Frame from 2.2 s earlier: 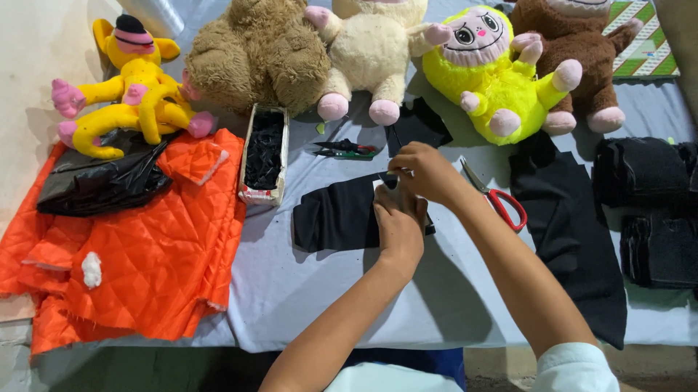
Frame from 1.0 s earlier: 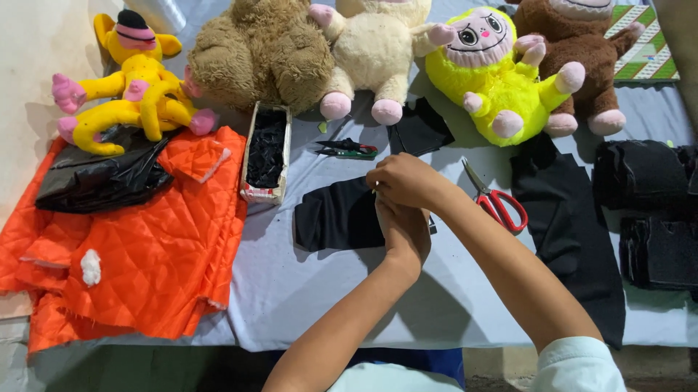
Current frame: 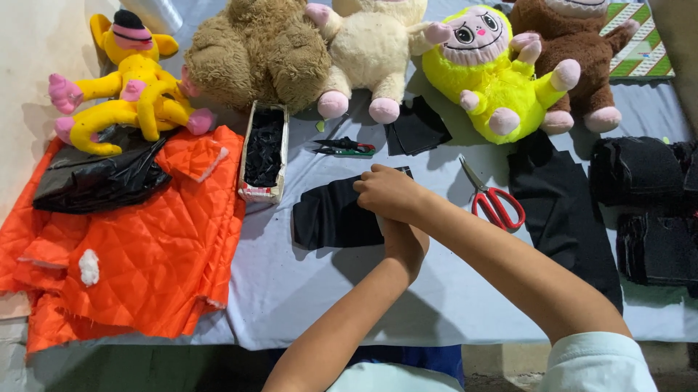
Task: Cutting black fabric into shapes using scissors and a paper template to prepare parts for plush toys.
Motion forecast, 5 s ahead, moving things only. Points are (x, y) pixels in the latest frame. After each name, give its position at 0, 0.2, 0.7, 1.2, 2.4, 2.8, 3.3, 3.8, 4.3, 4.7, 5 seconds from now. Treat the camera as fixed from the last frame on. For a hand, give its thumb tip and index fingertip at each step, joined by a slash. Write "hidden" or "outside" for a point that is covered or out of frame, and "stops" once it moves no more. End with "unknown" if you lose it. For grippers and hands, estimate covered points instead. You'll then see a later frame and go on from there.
black fabric strip: (349, 215) (348, 215) (347, 214) (344, 212) (351, 213) (351, 210) (355, 211) (363, 213) stops
white paper template: hidden hidden hidden (390, 195) (390, 192) (390, 192) (391, 191) (408, 213) (398, 202) (407, 198) (412, 202)
small pale green chalk piece: hidden hidden hidden hidden hidden hidden hidden (443, 178) (384, 219) (378, 198) hidden
left hand: (407, 223)/(402, 212) (407, 224)/(403, 214) (405, 224)/(401, 217) (417, 227)/(412, 196) (413, 223)/(413, 190) (416, 224)/(405, 207) (402, 232)/(417, 195) (395, 200)/(404, 202) (379, 191)/(401, 200) (380, 189)/(403, 191) (385, 190)/(398, 189)
right hand: (377, 197)/(373, 203) (375, 196)/(371, 203) (371, 190)/(371, 196) (371, 170)/(371, 176) (372, 163)/(379, 171) (374, 183)/(371, 187) (376, 161)/(378, 168) (447, 184)/(441, 178) (388, 216)/(386, 213) (380, 204)/(379, 203) (375, 203)/(375, 206)

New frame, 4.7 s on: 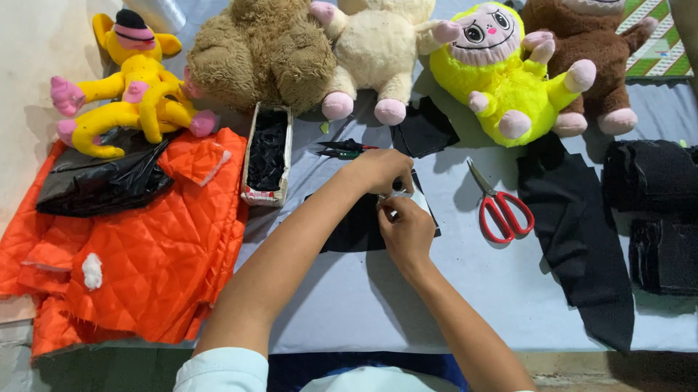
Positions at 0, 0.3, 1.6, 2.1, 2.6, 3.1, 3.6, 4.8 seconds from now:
white paper template: (410, 200) (415, 204) (404, 213) (404, 213) (399, 201) (393, 197) (406, 172) (347, 131)
small pale green chalk piece: (381, 200) hidden (395, 259) (396, 257) hidden hidden hidden hidden
left hand: (383, 191)/(406, 194) (388, 192)/(401, 191) (392, 198)/(403, 191) (362, 211)/(399, 199) (384, 177)/(390, 165) (377, 171)/(382, 163) (369, 157)/(372, 152) (350, 168)/(358, 160)
right hand: (382, 206)/(382, 205) (378, 205)/(378, 208) (398, 257)/(399, 258) (396, 258)/(399, 256) (434, 176)/(439, 173) (408, 207)/(411, 206) (427, 180)/(428, 184) (363, 132)/(367, 131)

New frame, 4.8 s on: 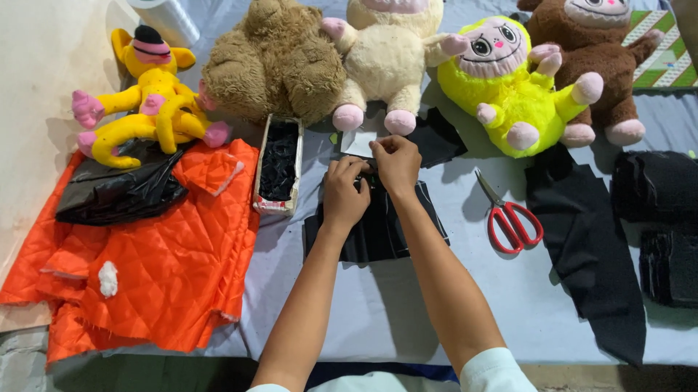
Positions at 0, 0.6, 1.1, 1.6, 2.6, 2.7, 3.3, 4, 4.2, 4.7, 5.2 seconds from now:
black fabric strip: (376, 223) (376, 223) (390, 225) (397, 241) (396, 229) (396, 232) (384, 233) (382, 223) stops
small thread snips: hidden (379, 169) (462, 168) (427, 183) (450, 191) (450, 184) (451, 178) (437, 187) (435, 185) (419, 193) (411, 198)
left hand: (361, 179)/(370, 171) (374, 163)/(375, 163) (395, 192)/(386, 182) (429, 212)/(430, 216) (419, 204)/(417, 168) (422, 209)/(418, 170) (397, 199)/(413, 203) (393, 186)/(400, 176) (393, 182)/(399, 170) (397, 189)/(397, 172) (400, 194)/(399, 169)
right hand: (374, 143)/(378, 143) (389, 181)/(387, 168) (445, 179)/(450, 165) (424, 192)/(429, 190) (427, 203)/(431, 198) (424, 196)/(429, 190) (421, 183)/(428, 180) (408, 195)/(413, 192) (417, 185)/(419, 184) (429, 185)/(419, 207) (420, 186)/(411, 209)

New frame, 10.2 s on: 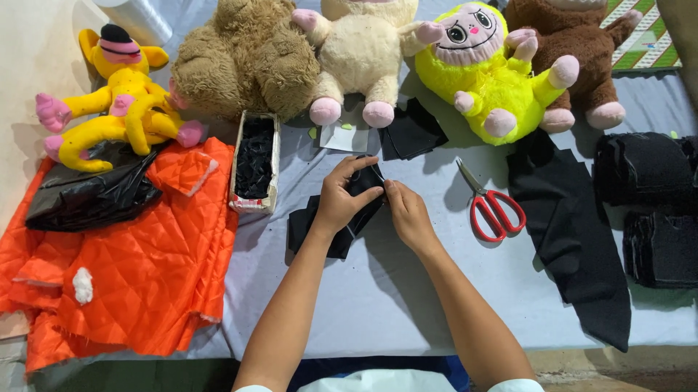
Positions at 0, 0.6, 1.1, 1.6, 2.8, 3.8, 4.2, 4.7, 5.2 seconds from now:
small thread snips: (382, 180) (384, 181) (406, 163) (410, 161) (383, 177) (381, 172) (379, 171) (405, 165) (400, 175)
left hand: (381, 188)/(375, 157) (383, 188)/(377, 156) (386, 191)/(383, 158) (383, 172)/(375, 145) (373, 175)/(370, 151) (376, 177)/(370, 151) (375, 176)/(369, 150) (386, 188)/(384, 157) (369, 168)/(360, 141)
right hand: (392, 182)/(380, 202) (393, 181)/(380, 200) (382, 170)/(387, 157) (384, 169)/(391, 161) (391, 171)/(380, 195) (388, 172)/(379, 194) (388, 171)/(378, 193) (388, 168)/(386, 170) (410, 157)/(386, 169)

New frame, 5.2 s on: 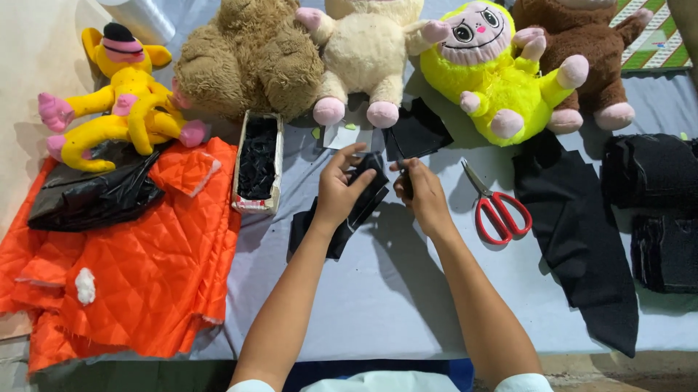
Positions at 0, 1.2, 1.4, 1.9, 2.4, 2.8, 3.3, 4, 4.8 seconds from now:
small thread snips: (405, 176) (390, 172) (390, 171) (390, 171) (390, 171) (388, 171) (390, 171) (388, 171) hidden
left hand: (373, 169)/(364, 142) (377, 175)/(367, 145) (376, 174)/(366, 145) (377, 175)/(367, 146) (375, 172)/(365, 144) (374, 172)/(365, 144) (378, 175)/(369, 146) (377, 176)/(369, 145) (396, 195)/(398, 186)
right hand: (414, 159)/(390, 170) (396, 169)/(389, 176) (395, 169)/(391, 176) (395, 169)/(391, 175) (396, 169)/(392, 174) (395, 169)/(393, 175) (398, 168)/(395, 175) (401, 168)/(398, 177) (436, 153)/(428, 158)

